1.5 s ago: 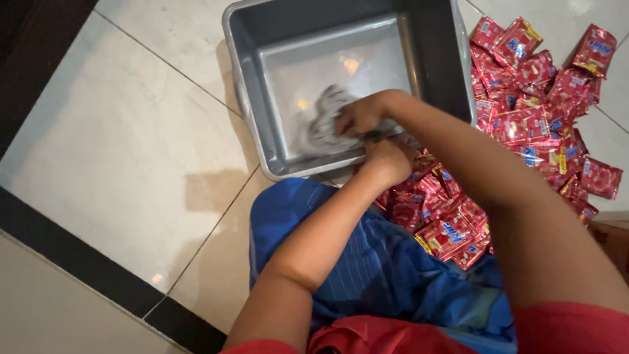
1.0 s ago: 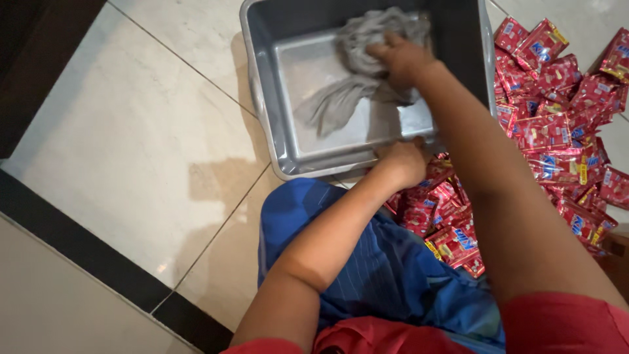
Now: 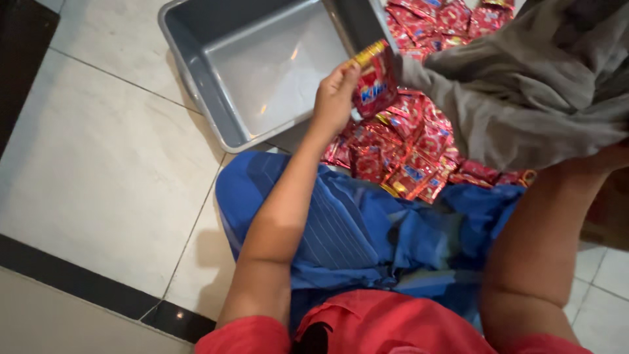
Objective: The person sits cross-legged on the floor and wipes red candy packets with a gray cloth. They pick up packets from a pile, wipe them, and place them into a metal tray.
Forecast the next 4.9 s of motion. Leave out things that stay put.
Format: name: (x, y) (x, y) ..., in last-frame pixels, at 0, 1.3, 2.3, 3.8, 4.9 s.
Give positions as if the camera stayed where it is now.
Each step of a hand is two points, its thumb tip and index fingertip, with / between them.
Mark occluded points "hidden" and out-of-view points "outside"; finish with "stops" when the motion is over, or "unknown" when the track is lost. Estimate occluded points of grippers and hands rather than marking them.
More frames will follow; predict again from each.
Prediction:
gray cloth: (521, 98) (398, 183) (447, 146) (457, 120) (445, 148)
red Klin packet: (374, 81) (324, 68) stops
left hand: (358, 70)/(369, 68) (294, 61)/(303, 52) (389, 130)/(393, 121) (390, 74)/(434, 60) (409, 96)/(413, 91)
right hand: (475, 110)/(500, 55) (415, 187)/(414, 153) (475, 147)/(476, 122) (448, 135)/(475, 93) (459, 139)/(446, 118)

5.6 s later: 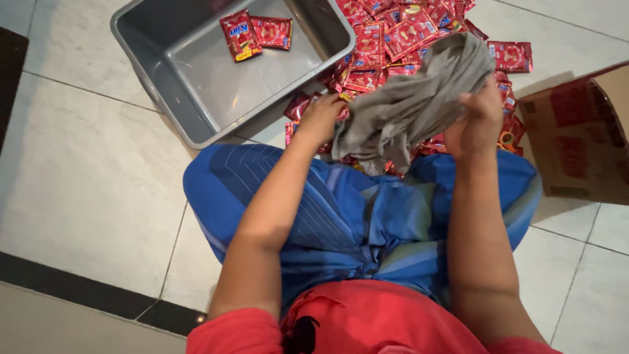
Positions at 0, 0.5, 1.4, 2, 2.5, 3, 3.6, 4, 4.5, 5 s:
gray cloth: (413, 103) (412, 107) (326, 52) (392, 64) (358, 78) (382, 83) (402, 73) (386, 72) (326, 84) (361, 120)
red Klin packet: hidden hidden hidden (350, 72) (327, 49) (250, 22) (261, 57) stops
red Klin packet: hidden hidden hidden hidden hidden hidden (343, 89) (331, 42) (320, 40) (333, 66)
left hand: (335, 114)/(345, 99) (326, 96)/(328, 91) (307, 56)/(320, 46) (325, 61)/(343, 49) (303, 44)/(315, 31) (248, 29)/(224, 10) (338, 114)/(335, 104) (318, 53)/(315, 53) (290, 47)/(327, 45) (310, 61)/(308, 51)
right hand: (466, 98)/(468, 54) (450, 108)/(472, 53) (317, 83)/(321, 60) (410, 23)/(384, 10) (357, 74)/(362, 50) (419, 41)/(417, 38) (446, 32)/outside (423, 43)/outside (328, 112)/(322, 94) (402, 36)/(368, 13)

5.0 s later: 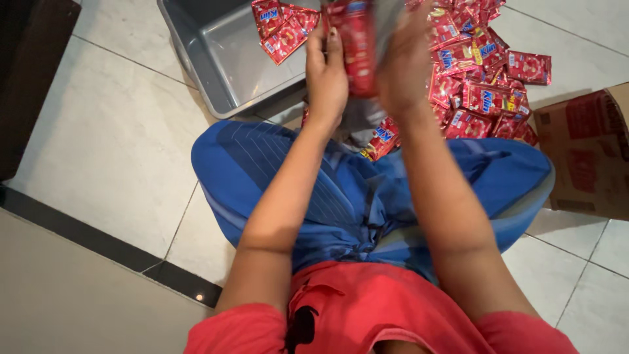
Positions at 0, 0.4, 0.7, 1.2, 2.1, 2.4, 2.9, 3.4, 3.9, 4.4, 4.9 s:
gray cloth: (374, 98) (336, 96) (379, 26) (377, 70) (388, 88) (381, 89) (422, 103) (414, 68) (358, 44) (413, 45) (342, 71)
red Klin packet: (354, 47) (325, 56) (356, 74) (348, 59) (258, 36) stops
red Klin packet: hidden hidden hidden hidden hidden hidden hidden (351, 30) (369, 46) (385, 60) (351, 17)
left hand: (332, 37)/(331, 29) (306, 58)/(331, 30) (348, 69)/(373, 51) (323, 42)/(338, 33) (348, 86)/(351, 84) (348, 100)/(349, 91) (382, 73)/(371, 67) (332, 23)/(338, 22) (346, 44)/(368, 39) (354, 48)/(368, 55) (314, 35)/(352, 31)
right hand: (419, 19)/outside (344, 122)/(335, 99) (378, 60)/(371, 36) (402, 37)/(381, 23) (424, 41)/(411, 44) (404, 60)/(391, 42) (462, 63)/(453, 56) (422, 64)/(446, 10) (360, 79)/(369, 48) (451, 21)/(430, 4) (340, 71)/(342, 62)

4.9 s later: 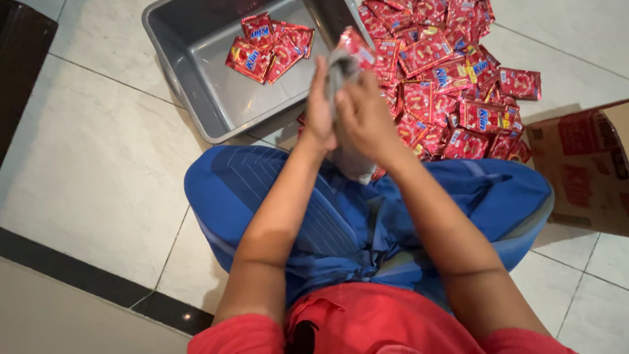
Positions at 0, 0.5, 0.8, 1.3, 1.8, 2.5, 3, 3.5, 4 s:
gray cloth: (342, 98) (381, 62) (370, 111) (388, 135) (385, 145) (372, 125) (389, 111) (392, 139) (419, 116)
red Klin packet: (354, 49) (357, 97) (342, 88) (309, 52) (319, 63) stops
red Klin packet: hidden hidden hidden hidden hidden (359, 58) (332, 43) (306, 29) (269, 72)
left hand: (311, 61)/(350, 56) (347, 74)/(371, 64) (324, 61)/(343, 55) (348, 68)/(346, 57) (345, 102)/(345, 93) (340, 55)/(352, 43) (361, 57)/(390, 56) (294, 15)/(269, 13) (362, 121)/(349, 104)
right hand: (340, 98)/(342, 88) (367, 74)/(390, 35) (394, 137)/(379, 97) (410, 109)/(410, 81) (401, 151)/(401, 126) (392, 145)/(376, 116) (379, 135)/(396, 67) (427, 129)/(422, 106) (380, 148)/(374, 132)

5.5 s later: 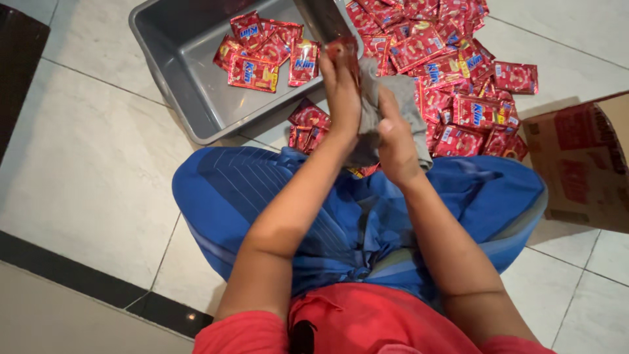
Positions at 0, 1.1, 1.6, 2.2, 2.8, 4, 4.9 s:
gray cloth: (385, 113) (388, 130) (404, 100) (415, 89) (346, 76) (385, 134) (354, 115)
red Klin packet: (342, 54) (283, 56) stops
red Klin packet: hidden hidden (383, 69) (386, 74) (320, 102) (251, 63) (251, 63)
red Klin packet: hidden hidden hidden hidden hidden (359, 89) (323, 45)
left hand: (341, 52)/(347, 45) (372, 69)/(357, 72) (371, 71)/(370, 59) (358, 49)/(372, 54) (336, 77)/(339, 56) (364, 101)/(354, 93) (305, 40)/(319, 34)
right hand: (382, 124)/(367, 85) (404, 124)/(394, 118) (418, 87)/(425, 55) (450, 47)/(428, 41) (337, 97)/(335, 69) (411, 99)/(411, 88) (390, 94)/(376, 77)

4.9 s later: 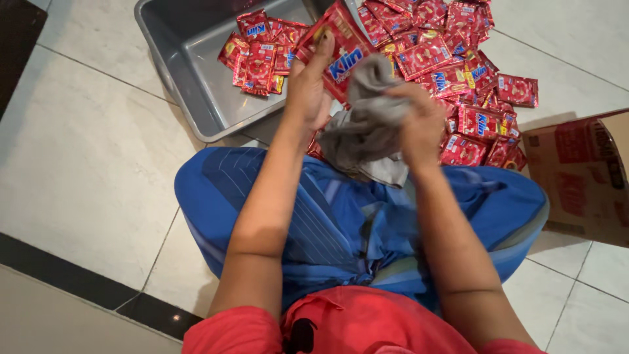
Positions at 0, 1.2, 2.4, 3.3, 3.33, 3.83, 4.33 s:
gray cloth: (366, 123) (407, 136) (362, 103) (352, 83) (353, 87) (374, 83) (392, 125)
red Klin packet: (337, 51) (219, 47) stops
red Klin packet: hidden (369, 92) (357, 86) (322, 42) (322, 42) hidden hidden
left hand: (323, 44)/(336, 39) (370, 102)/(361, 94) (344, 65)/(368, 54) (329, 61)/(335, 48) (323, 59)/(331, 49) (350, 74)/(356, 69) (327, 46)/(315, 40)
right hand: (403, 104)/(391, 86) (457, 100)/(465, 86) (369, 81)/(362, 41) (368, 84)/(360, 61) (364, 90)/(355, 67) (382, 97)/(380, 77) (439, 116)/(432, 107)

